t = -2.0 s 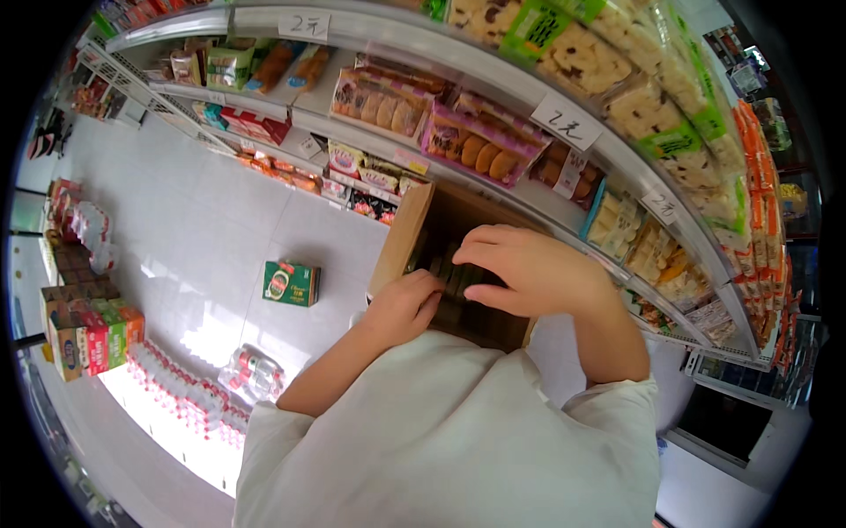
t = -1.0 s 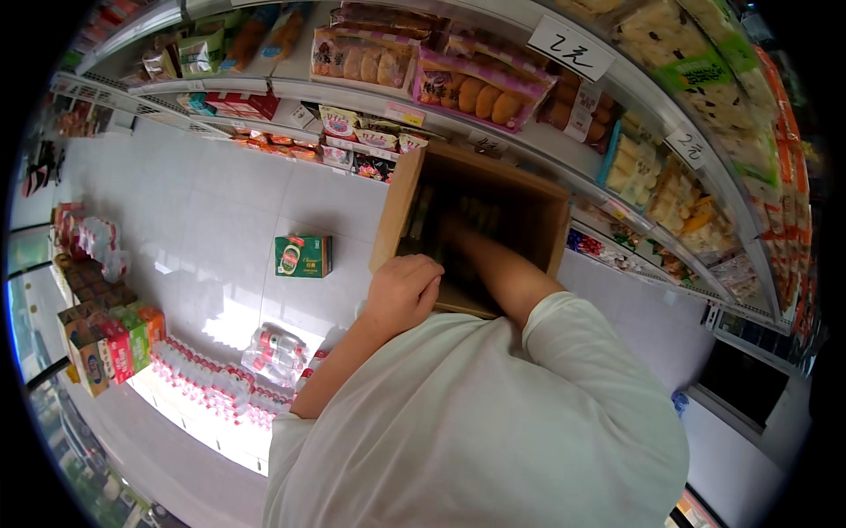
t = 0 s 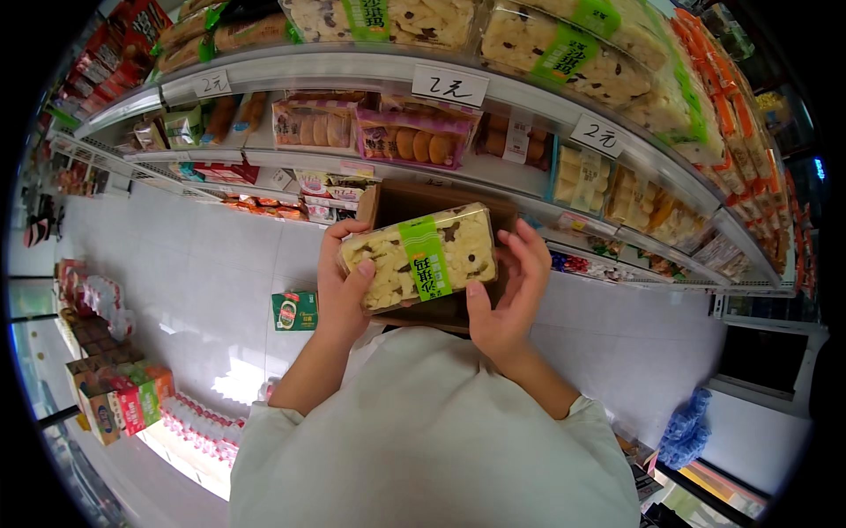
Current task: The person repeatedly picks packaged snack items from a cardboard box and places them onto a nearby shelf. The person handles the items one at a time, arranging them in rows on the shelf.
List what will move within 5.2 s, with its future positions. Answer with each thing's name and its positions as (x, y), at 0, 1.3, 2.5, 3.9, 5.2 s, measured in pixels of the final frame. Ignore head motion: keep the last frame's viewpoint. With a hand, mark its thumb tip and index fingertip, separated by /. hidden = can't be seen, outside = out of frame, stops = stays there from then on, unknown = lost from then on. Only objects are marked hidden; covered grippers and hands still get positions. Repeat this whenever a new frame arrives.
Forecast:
sachima pack with green label: (420, 259) (413, 285) outside hidden hidden
left hand: (373, 263)/(364, 228) (354, 267)/(356, 244) (383, 283)/(390, 266) (409, 321)/(409, 309) (467, 324)/(442, 236)
right hand: (468, 280)/(505, 239) (476, 268)/(473, 235) outside (412, 288)/(416, 283) (459, 299)/(468, 273)

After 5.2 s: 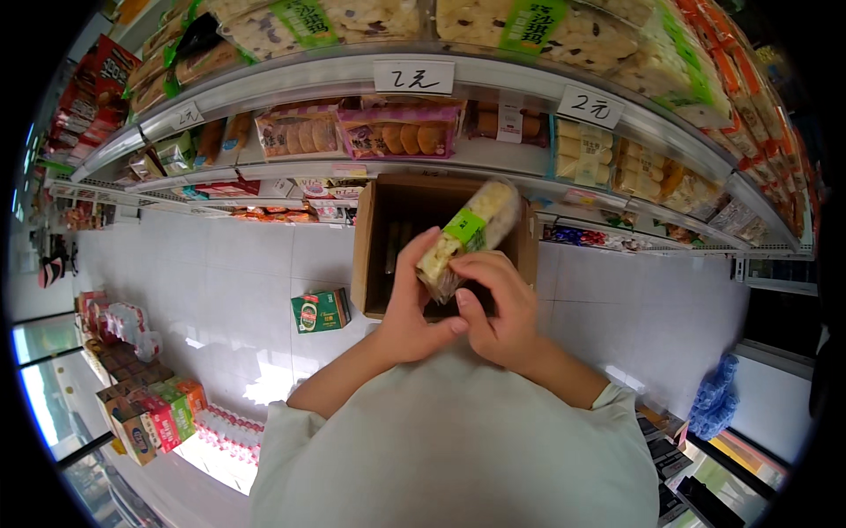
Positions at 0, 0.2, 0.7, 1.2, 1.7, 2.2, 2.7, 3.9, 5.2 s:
sachima pack with green label: (468, 235) (469, 246) (485, 271) (494, 256) (668, 126) outside outside hidden hidden
left hand: (467, 320)/(434, 231) (430, 253)/(413, 212) (448, 263)/(456, 239) (443, 239)/(455, 224) (445, 280)/(460, 230) (466, 184)/(465, 107) (462, 197)/(467, 121) (407, 293)/(409, 277) (420, 278)/(414, 248)
right hand: (458, 294)/(463, 268) (480, 295)/(478, 277) (541, 245)/(518, 235) (514, 285)/(525, 238) (673, 180)/(693, 91) unknown

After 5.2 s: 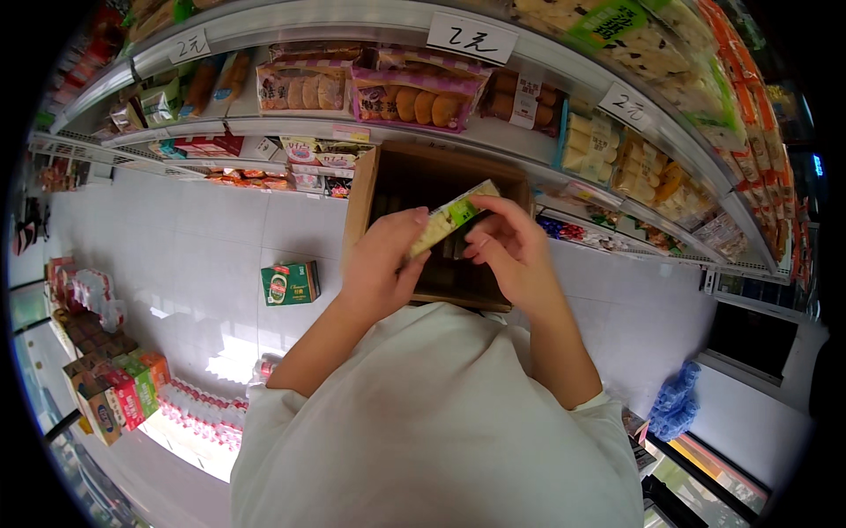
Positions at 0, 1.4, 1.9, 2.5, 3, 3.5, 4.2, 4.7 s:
sachima pack with green label: (449, 219) (491, 211) (487, 229) (476, 244) (542, 220) hidden hidden hidden
left hand: (426, 253)/(426, 220) (424, 221)/(409, 147) (433, 219)/(410, 164) (397, 199)/(421, 195) (400, 263)/(380, 137) (419, 253)/(427, 227) (382, 235)/(387, 225) (391, 263)/(400, 259)
right hand: (477, 236)/(473, 207) (532, 226)/(529, 199) (536, 261)/(556, 207) (549, 243)/(539, 211) (565, 250)/(570, 190) unknown

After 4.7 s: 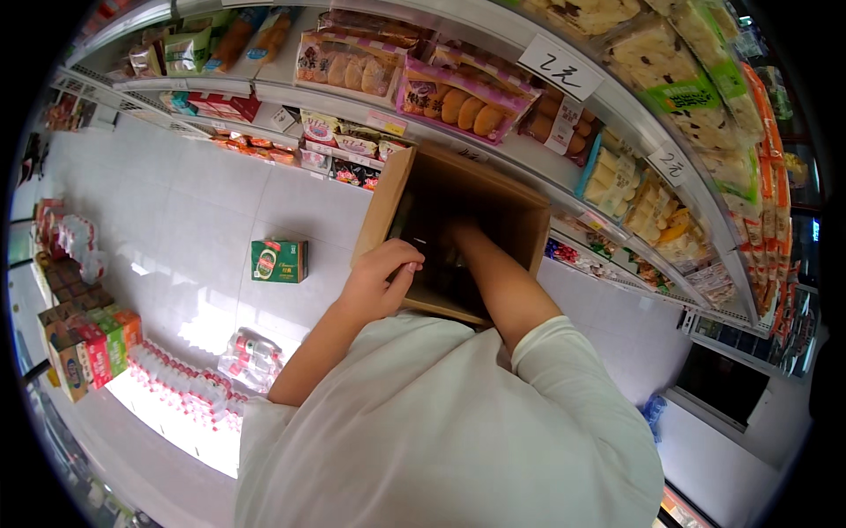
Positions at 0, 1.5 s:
right hand: (441, 245)/(444, 232) (426, 229)/(429, 225)

